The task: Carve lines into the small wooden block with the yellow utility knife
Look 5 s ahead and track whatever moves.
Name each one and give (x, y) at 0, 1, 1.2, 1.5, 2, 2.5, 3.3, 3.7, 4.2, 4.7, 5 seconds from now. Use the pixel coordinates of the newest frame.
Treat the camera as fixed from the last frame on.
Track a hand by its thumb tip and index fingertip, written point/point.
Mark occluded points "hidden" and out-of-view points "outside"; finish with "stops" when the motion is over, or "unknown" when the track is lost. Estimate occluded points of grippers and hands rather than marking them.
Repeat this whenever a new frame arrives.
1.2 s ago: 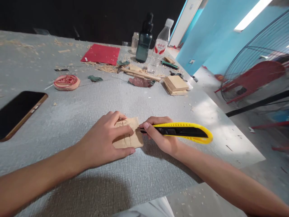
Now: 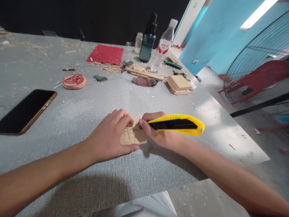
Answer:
yellow utility knife: (172, 124) (166, 115) (171, 126) (177, 155) (176, 138) (175, 123) (170, 130) (164, 122) (168, 130) (167, 128) (164, 125)
small wooden block with carved lines: (133, 131) (133, 131) (133, 130) (134, 131) (135, 131) (134, 131) (132, 130) (127, 132) (128, 132) (129, 132) (127, 131)
left hand: (136, 145)/(132, 129) (137, 145)/(132, 126) (136, 142)/(131, 126) (135, 142)/(130, 125) (134, 142)/(130, 125) (135, 144)/(131, 125) (138, 153)/(132, 120) (135, 151)/(133, 112) (135, 149)/(130, 120) stops
right hand: (138, 122)/(145, 132) (161, 93)/(163, 120) (159, 101)/(163, 129) (164, 131)/(163, 151) unknown

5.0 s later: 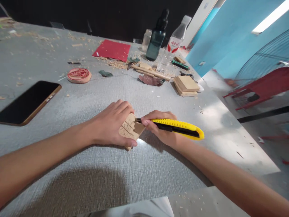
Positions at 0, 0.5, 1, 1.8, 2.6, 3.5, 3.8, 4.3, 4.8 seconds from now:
yellow utility knife: (171, 126) (171, 122) (169, 125) (169, 124) (175, 120) (175, 129) (177, 126) (176, 121) (178, 126)
right hand: (140, 120)/(141, 124) (143, 117)/(142, 121) (141, 119)/(141, 123) (139, 119)/(139, 123) (147, 115)/(149, 123) (143, 123)/(145, 128) (146, 124)/(151, 130) (148, 116)/(150, 125) (148, 120)/(149, 126)

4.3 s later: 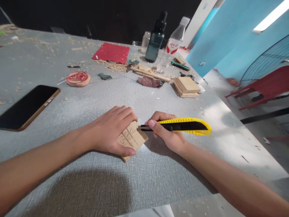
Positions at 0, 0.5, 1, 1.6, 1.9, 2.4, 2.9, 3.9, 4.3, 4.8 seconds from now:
yellow utility knife: (176, 125) (178, 131) (175, 138) (174, 121) (178, 133) (178, 137) (178, 125) (180, 142) (178, 140) (180, 127)
right hand: (146, 120)/(149, 129) (146, 124)/(148, 130) (143, 127)/(145, 134) (144, 121)/(153, 132) (146, 125)/(148, 133) (145, 129)/(146, 135) (144, 126)/(153, 135) (147, 130)/(145, 136) (144, 132)/(145, 138) (141, 129)/(151, 136)

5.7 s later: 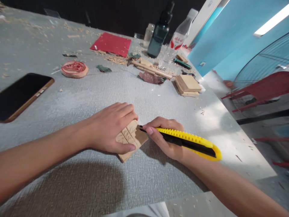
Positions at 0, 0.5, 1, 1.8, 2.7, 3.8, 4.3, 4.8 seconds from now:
yellow utility knife: (181, 139) (182, 146) (179, 139) hidden (177, 129) (185, 136) (186, 134) (188, 135)
small wooden block with carved lines: (131, 138) (130, 138) (130, 138) (124, 132) (132, 135) (133, 136) stops
left hand: (136, 147)/(134, 127) (136, 147)/(134, 125) (135, 146)/(134, 125) (130, 146)/(134, 109) (139, 153)/(136, 124) (139, 152)/(137, 126) stops

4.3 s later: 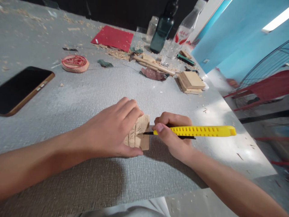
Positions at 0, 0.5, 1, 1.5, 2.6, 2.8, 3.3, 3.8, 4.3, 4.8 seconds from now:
yellow utility knife: (191, 131) (192, 132) (191, 128) (184, 125) (175, 121) (185, 123) (197, 129) (185, 133) (213, 130) (195, 128)
right hand: (152, 126)/(164, 138) (158, 123)/(165, 136) (159, 122)/(165, 134) (156, 119)/(165, 132) (150, 120)/(159, 131) (152, 121)/(163, 133) (164, 120)/(169, 132) (151, 129)/(158, 138) (168, 118)/(175, 131) (161, 122)/(166, 133)

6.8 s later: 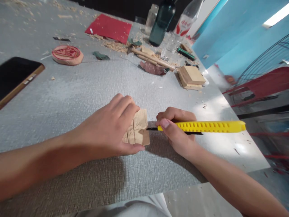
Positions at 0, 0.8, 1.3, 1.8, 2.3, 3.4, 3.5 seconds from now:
yellow utility knife: (197, 127) (189, 119) (182, 109) (177, 115) (177, 106) (176, 110) (177, 111)
right hand: (158, 119)/(166, 132) (150, 117)/(152, 125) (145, 115)/(144, 123) (141, 122)/(140, 127) (148, 110)/(146, 116) (147, 111)/(144, 115) (146, 111)/(143, 115)

